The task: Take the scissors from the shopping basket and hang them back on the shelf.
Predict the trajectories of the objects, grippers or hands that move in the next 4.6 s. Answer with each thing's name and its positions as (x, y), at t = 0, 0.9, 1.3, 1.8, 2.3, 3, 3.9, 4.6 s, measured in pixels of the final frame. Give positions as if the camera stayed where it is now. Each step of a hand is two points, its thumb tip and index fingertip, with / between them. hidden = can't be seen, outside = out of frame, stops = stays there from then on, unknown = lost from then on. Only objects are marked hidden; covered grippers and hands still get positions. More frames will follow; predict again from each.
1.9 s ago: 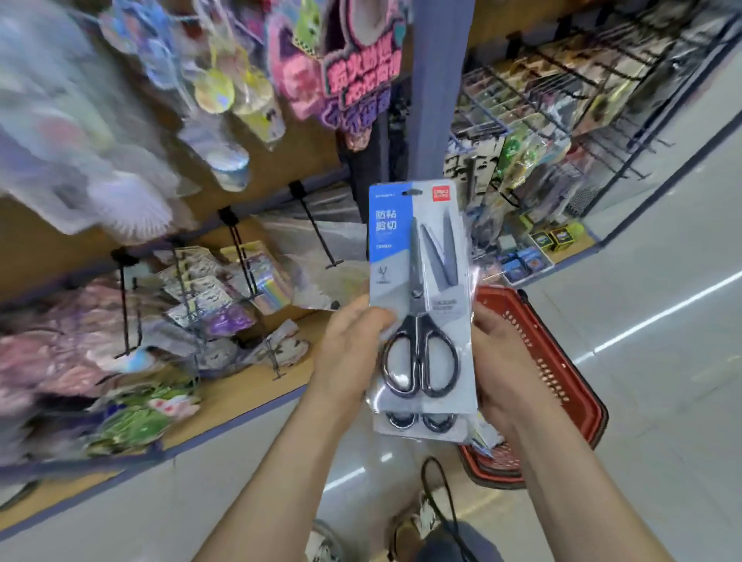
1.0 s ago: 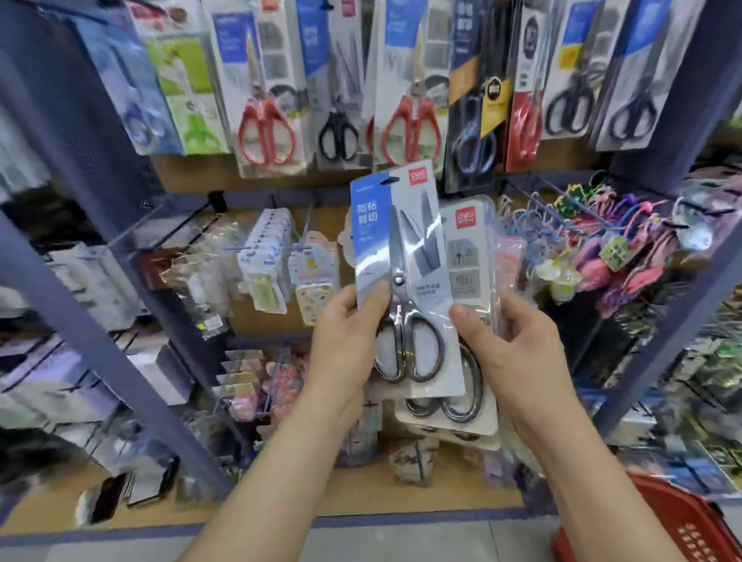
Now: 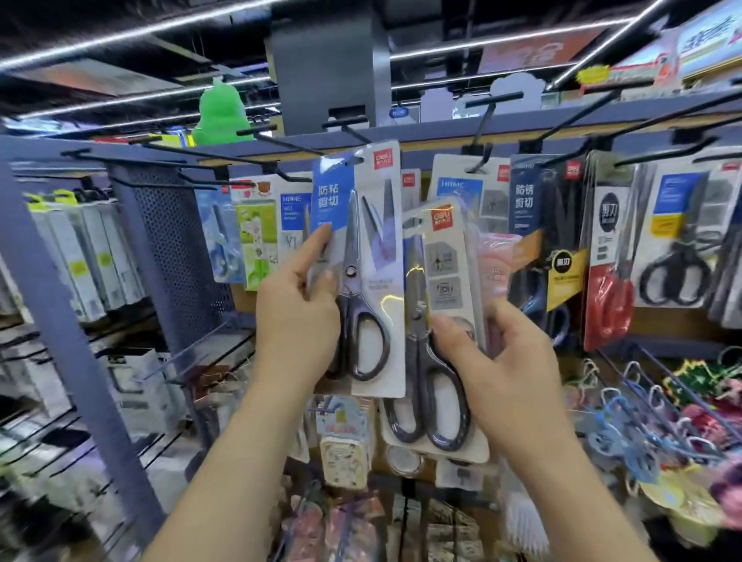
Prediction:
black scissors in blue-and-white pack: (361, 269) (384, 250) (387, 247) (382, 240) stops
black scissors in blue-and-yellow label pack: (438, 327) (466, 321) (467, 328) (426, 325) (533, 366) outside outside (714, 238)
black scissors in blue-and-yellow label pack: hidden hidden (447, 459) (487, 370) (648, 433) outside outside outside
pink scissors pack: (496, 272) (549, 280) (553, 294) (535, 302) outside outside hidden outside
left hand: (329, 264)/(327, 215) (351, 282)/(360, 209) (360, 268)/(372, 223) (401, 288)/(400, 284) (517, 331)/(513, 256) outside outside (688, 265)/(679, 191)
right hand: (437, 317)/(439, 311) (478, 312)/(485, 315) (482, 322)/(483, 313) (489, 331)/(473, 323) (665, 387)/(679, 449) outside outside outside

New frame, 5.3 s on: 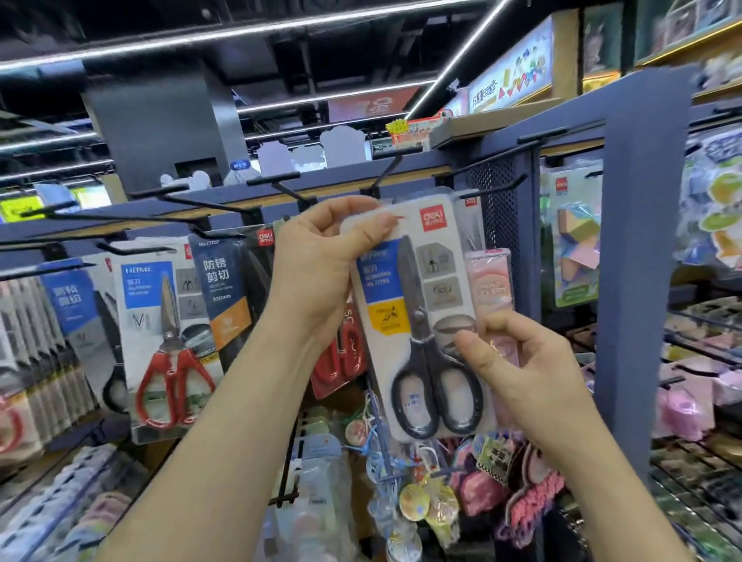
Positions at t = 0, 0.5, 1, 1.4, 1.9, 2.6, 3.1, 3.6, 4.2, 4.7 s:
black scissors in blue-and-yellow label pack: (420, 319) (413, 308) (391, 283) (389, 270) (340, 298) hidden hidden hidden hidden hidden
pink scissors pack: (493, 307) (474, 294) (507, 285) (470, 331) (260, 409) outside outside outside outside outside
left hand: (391, 220)/(380, 207) (382, 206)/(381, 186) (369, 299)/(360, 245) (361, 282)/(363, 252) (235, 346)/(233, 346) outside outside outside outside outside
right hand: (464, 341)/(459, 345) (441, 300)/(449, 336) (502, 303)/(487, 278) (473, 329)/(530, 246) (274, 433)/(260, 385) outside outside outside outside outside

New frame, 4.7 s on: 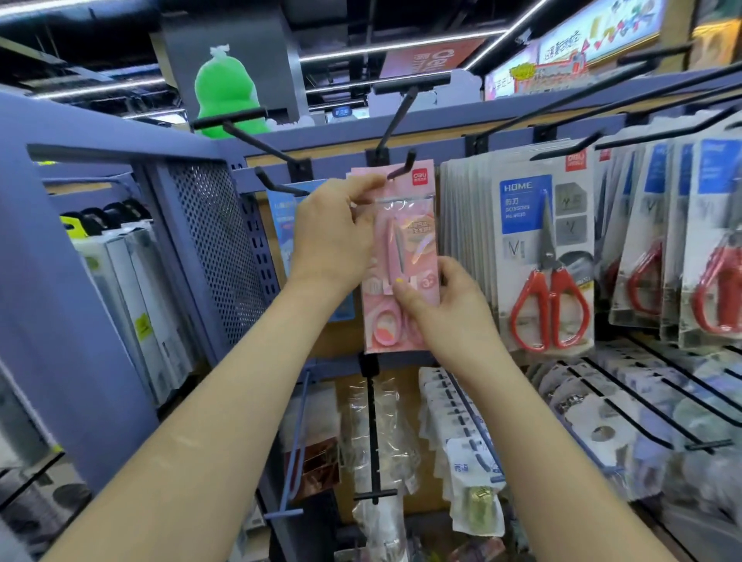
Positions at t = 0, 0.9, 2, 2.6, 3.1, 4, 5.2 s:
pink scissors pack: (399, 257) (383, 245) stops
left hand: (367, 206)/(382, 174) (470, 326)/(479, 342) outside outside outside outside outside
right hand: (396, 281)/(408, 271) (507, 401)/(490, 390) unknown

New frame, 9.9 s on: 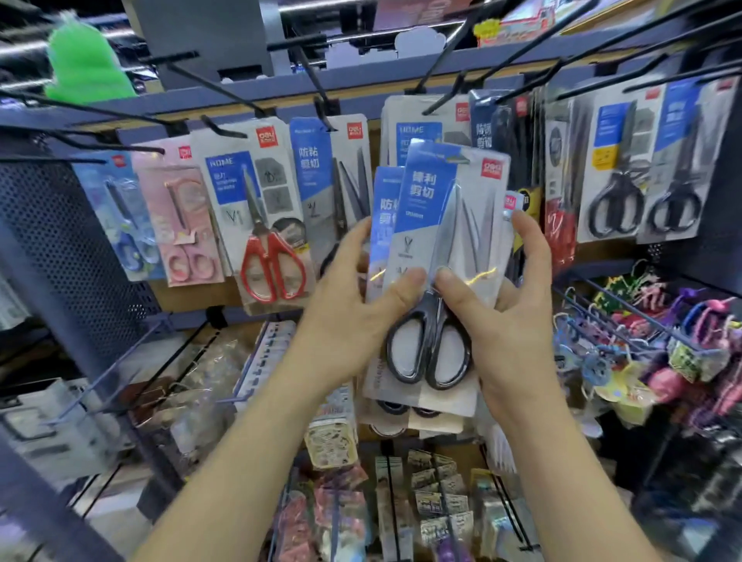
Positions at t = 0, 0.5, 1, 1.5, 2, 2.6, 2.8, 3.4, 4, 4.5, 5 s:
black scissors in blue-and-white pack: (438, 278) (426, 269) (377, 240) (356, 251) (342, 235) (339, 226) (343, 218) (327, 148) hidden hidden hidden
black scissors in blue-and-white pack: (406, 411) (425, 416) (444, 355) (415, 391) (386, 390) (447, 289) (453, 285) (404, 298) (351, 213) (345, 228) (345, 231)
light blue scissors pack: (512, 209) (513, 217) (482, 212) (451, 207) (422, 200) (514, 156) (531, 162) (458, 183) (429, 230) (409, 236) (416, 232)
left hand: (419, 262)/(408, 219) (385, 261)/(385, 277) (338, 256)/(347, 251) (334, 245)/(312, 206) (308, 92)/(322, 108) (317, 206)/(288, 158) (309, 206)/(303, 162) (378, 189)/(362, 180) (305, 105)/(296, 93) (318, 86)/(318, 99) (324, 214)/(285, 136)
right hand: (435, 269)/(507, 207) (496, 260)/(508, 215) (474, 283)/(455, 256) (411, 285)/(404, 312) (383, 256)/(378, 292) (455, 236)/(434, 233) (473, 242)/(463, 212) (408, 258)/(429, 198) (394, 249)/(405, 289) (376, 247)/(394, 297) (384, 251)/(392, 297)

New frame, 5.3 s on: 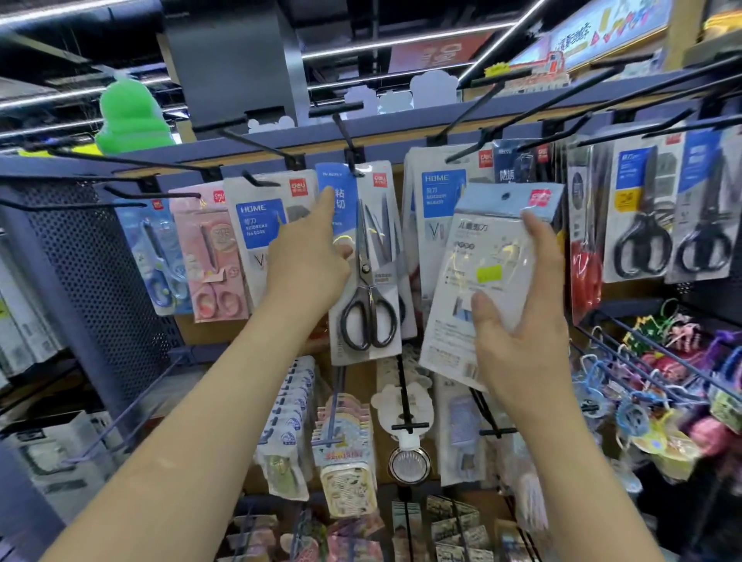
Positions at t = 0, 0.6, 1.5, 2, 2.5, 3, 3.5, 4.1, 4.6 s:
light blue scissors pack: (487, 284) (467, 368) (230, 353) (102, 268) (123, 288) (104, 266) (147, 271) (199, 253) (163, 269)
left hand: (347, 239)/(328, 177) (417, 274)/(432, 246) (211, 271)/(207, 275) (93, 164)/(86, 160) (132, 181)/(128, 194) (102, 176)/(83, 169) (130, 206)/(102, 190) (185, 227)/(183, 210) (255, 393)/(272, 387)
right hand: (477, 294)/(515, 216) (446, 342)/(406, 296) (267, 361)/(261, 345) (135, 315)/(138, 222) (151, 326)/(155, 245) (149, 312)/(153, 233) (180, 306)/(183, 314) (190, 349)/(203, 304) (324, 437)/(312, 425)

